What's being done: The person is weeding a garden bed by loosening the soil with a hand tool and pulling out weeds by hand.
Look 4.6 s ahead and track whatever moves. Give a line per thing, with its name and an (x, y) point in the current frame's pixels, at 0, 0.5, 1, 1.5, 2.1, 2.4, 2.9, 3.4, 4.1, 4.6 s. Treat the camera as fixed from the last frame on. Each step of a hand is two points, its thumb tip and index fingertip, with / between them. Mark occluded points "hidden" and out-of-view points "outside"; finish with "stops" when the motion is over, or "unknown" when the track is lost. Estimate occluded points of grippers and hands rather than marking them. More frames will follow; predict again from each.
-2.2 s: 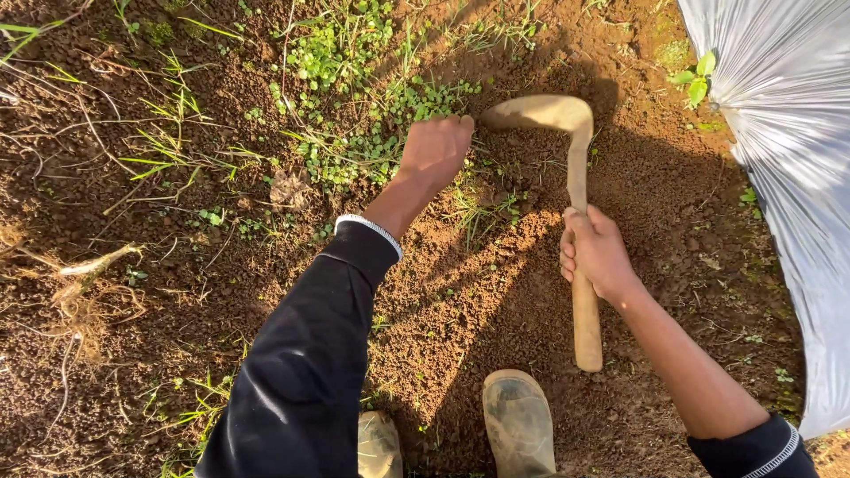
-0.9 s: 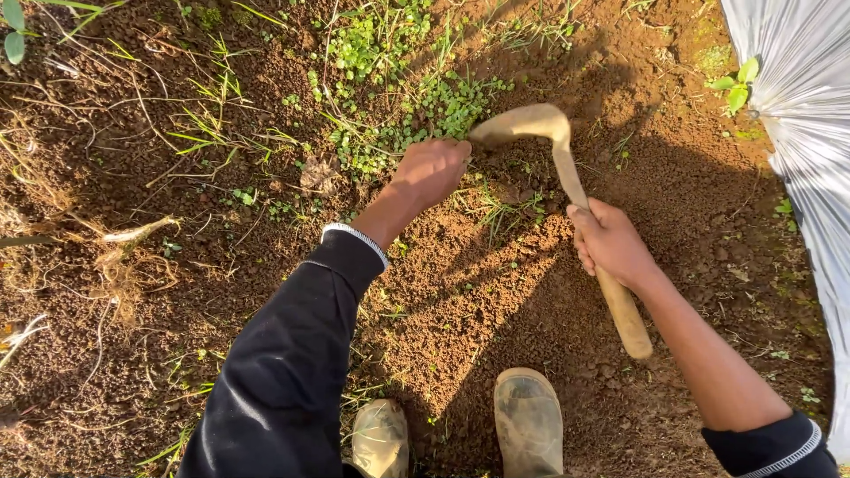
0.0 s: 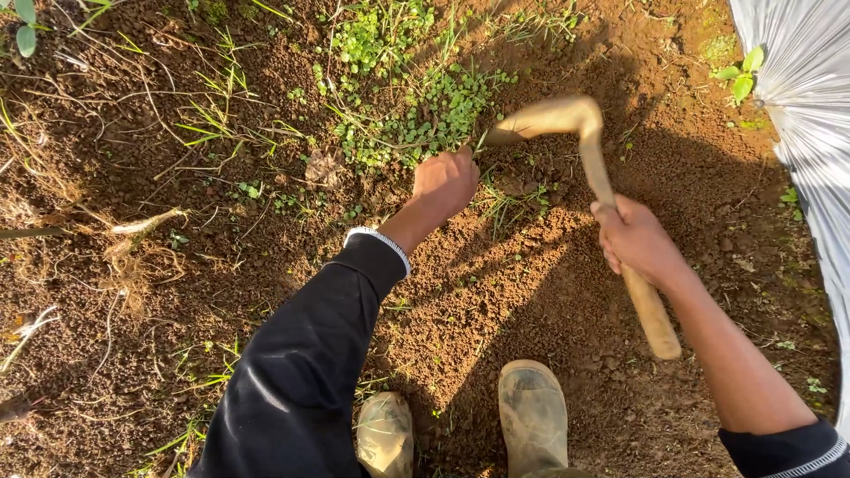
sickle with wooden handle: (600, 183) (611, 191) (586, 173) (597, 190) (662, 200) (645, 214) (645, 201) (633, 186) (654, 196) (646, 233)
clump of grassy weeds and soil: (511, 203) (511, 203) (511, 203) (511, 203) (549, 202) (537, 212) stops
left hand: (473, 165)/(463, 160) (463, 174)/(456, 164) (455, 165)/(453, 179) (475, 183)/(460, 163) (554, 215)/(545, 182) (499, 192)/(494, 165) (490, 170)/(496, 168) (482, 181)/(479, 177) (470, 222)/(466, 197) (513, 218)/(502, 168)
right hand: (602, 204)/(592, 215) (613, 221)/(602, 229) (592, 201)/(583, 197) (609, 223)/(603, 217) (643, 230)/(630, 234) (640, 245)/(629, 241) (639, 226)/(624, 225) (620, 216)/(610, 212) (640, 227)/(636, 245) (646, 262)/(649, 279)

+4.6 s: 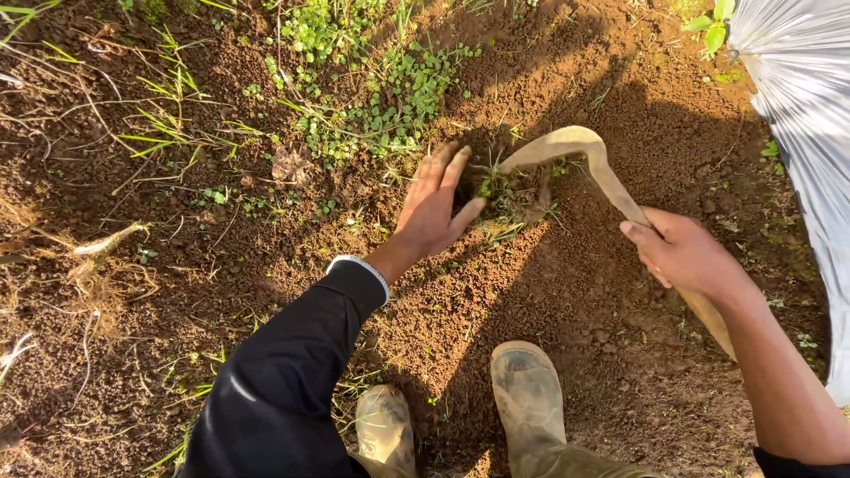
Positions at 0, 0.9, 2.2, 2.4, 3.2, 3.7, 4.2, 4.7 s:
sickle with wooden handle: (622, 200) (714, 157) (674, 201) (672, 196) (636, 176) (621, 186) (569, 194) (552, 107)
clump of grassy weeds and soil: (510, 199) (453, 246) hidden hidden (439, 238) stops
left hand: (484, 198)/(470, 147) (468, 257)/(485, 226) (607, 98)/(590, 83) (591, 96)/(581, 86) (510, 95)/(502, 85) (538, 105)/(529, 91) (504, 97)/(492, 68) (432, 100)/(414, 80)
right hand: (623, 231)/(628, 247) (685, 185)/(689, 205) (642, 231)/(633, 239) (646, 230)/(636, 236) (614, 207)/(600, 204) (597, 221)/(585, 212) (560, 226)/(544, 223) (538, 141)/(528, 140)

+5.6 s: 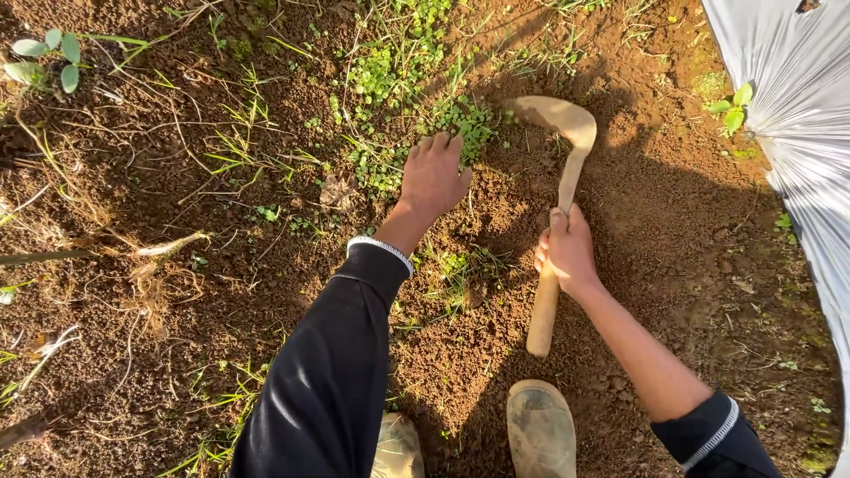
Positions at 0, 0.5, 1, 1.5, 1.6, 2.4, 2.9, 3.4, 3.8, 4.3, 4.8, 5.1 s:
sickle with wooden handle: (567, 186) (572, 189) (586, 202) (567, 166) (565, 170) (555, 180) (557, 192) (551, 197) (550, 245) (562, 207) (561, 208) (560, 230)
left hand: (469, 172)/(459, 144) (478, 187)/(463, 149) (478, 180)/(464, 151) (475, 180)/(460, 152) (475, 180)/(460, 151) (478, 181)/(459, 151) (466, 178)/(454, 154) (469, 167)/(464, 124) (494, 172)/(492, 137) (472, 187)/(459, 154) (447, 179)/(439, 168) (442, 177)/(434, 169)
right hand: (556, 213)/(544, 211) (562, 218)/(554, 213) (578, 228)/(566, 224) (560, 194)/(552, 189) (558, 199)/(551, 194) (552, 206)/(541, 205) (552, 215)/(543, 212) (547, 223)/(542, 217) (551, 269)/(549, 262) (560, 233)/(554, 224) (556, 237)/(548, 229) (553, 264)/(547, 260)

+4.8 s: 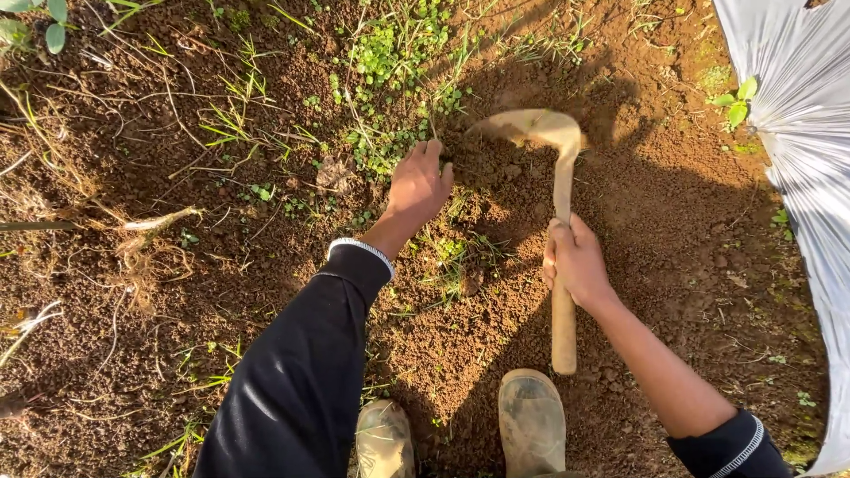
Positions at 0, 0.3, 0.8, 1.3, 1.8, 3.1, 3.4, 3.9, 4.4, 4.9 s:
sickle with wooden handle: (562, 198) (559, 221) (608, 180) (563, 165) (546, 243) (582, 172) (571, 190) (564, 186) (573, 254) (549, 226)
left hand: (448, 166)/(439, 155) (443, 164)/(435, 155) (454, 179)/(452, 155) (424, 178)/(415, 163) (437, 177)/(431, 156) (443, 201)/(429, 196) (445, 208)/(422, 212) (435, 203)/(421, 205) (411, 212)/(397, 220) (422, 204)/(407, 201)
right hand: (556, 227)/(547, 219) (552, 254)/(545, 251) (585, 215)/(576, 206) (547, 200)/(537, 193) (552, 274)/(551, 257) (562, 209)/(551, 206) (567, 219)/(556, 213) (553, 223)/(549, 212) (587, 281)/(580, 279) (552, 248)/(553, 233)

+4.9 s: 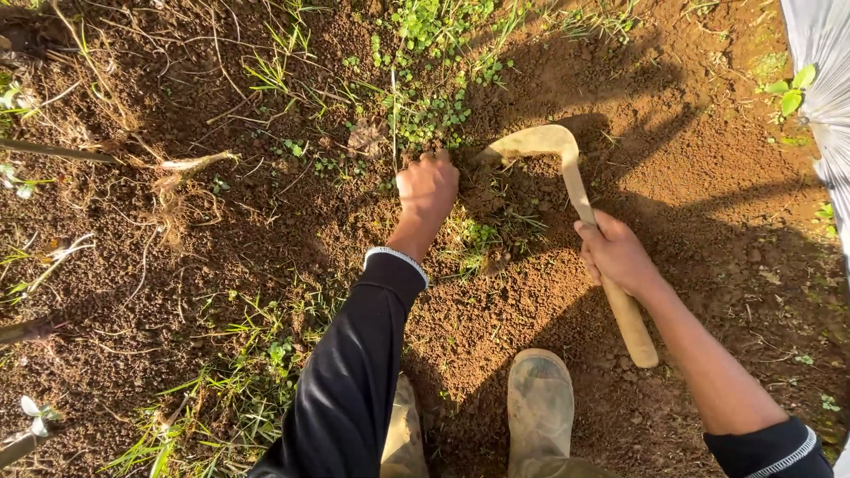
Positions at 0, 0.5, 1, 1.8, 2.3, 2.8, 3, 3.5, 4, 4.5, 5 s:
sickle with wooden handle: (580, 203) (557, 150) (551, 151) (558, 196) (637, 186) (626, 195) (607, 233) (667, 237) (691, 221) (669, 273) (689, 245)
clump of grassy weeds and soil: (486, 242) (486, 242) (486, 242) (486, 242) (486, 242) (486, 242) (486, 242) (520, 241) (524, 251) (532, 243) (516, 243)
left hand: (452, 172)/(437, 169) (453, 155)/(437, 155) (453, 151)/(430, 149) (451, 178)/(441, 148) (497, 201)/(499, 186) (508, 220)/(501, 212) (507, 211)/(498, 178) (534, 239)/(522, 207) (591, 247)/(596, 188) (561, 224)/(557, 203) (543, 251)/(533, 203)
right hand: (582, 224)/(583, 211) (557, 174)/(548, 177) (554, 175)/(545, 177) (565, 218)/(564, 212) (629, 216)/(622, 225) (610, 228)/(600, 226) (607, 258)/(599, 251) (659, 264)/(653, 276) (669, 244)/(671, 259) (663, 296)/(650, 289) (676, 279)/(668, 289)

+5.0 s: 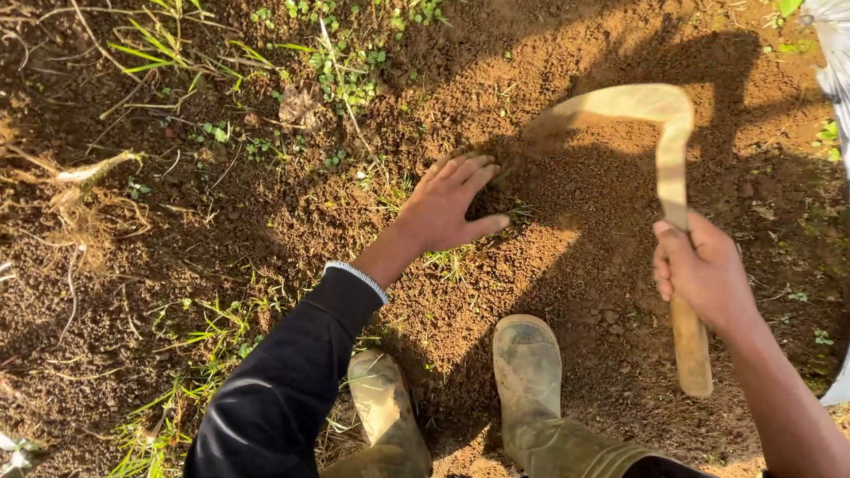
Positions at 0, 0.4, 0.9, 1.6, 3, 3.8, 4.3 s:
sickle with wooden handle: (672, 194) (683, 183) (670, 184) (652, 175) (546, 104) (485, 176) (478, 207)
clump of grassy weeds and soil: (478, 216) (477, 211) (455, 188) (466, 183) (214, 324) stops
left hand: (509, 220)/(496, 164) (479, 275)/(523, 237) (454, 253)/(479, 186) (488, 209)/(496, 160) (331, 164)/(282, 129) (334, 212)/(330, 184) (346, 207)/(336, 186)
right hand: (658, 234)/(650, 246) (662, 222)/(656, 231) (650, 222)/(644, 225) (633, 213)/(633, 223) (544, 148)/(541, 154) (495, 206)/(493, 209) (498, 234)/(496, 230)

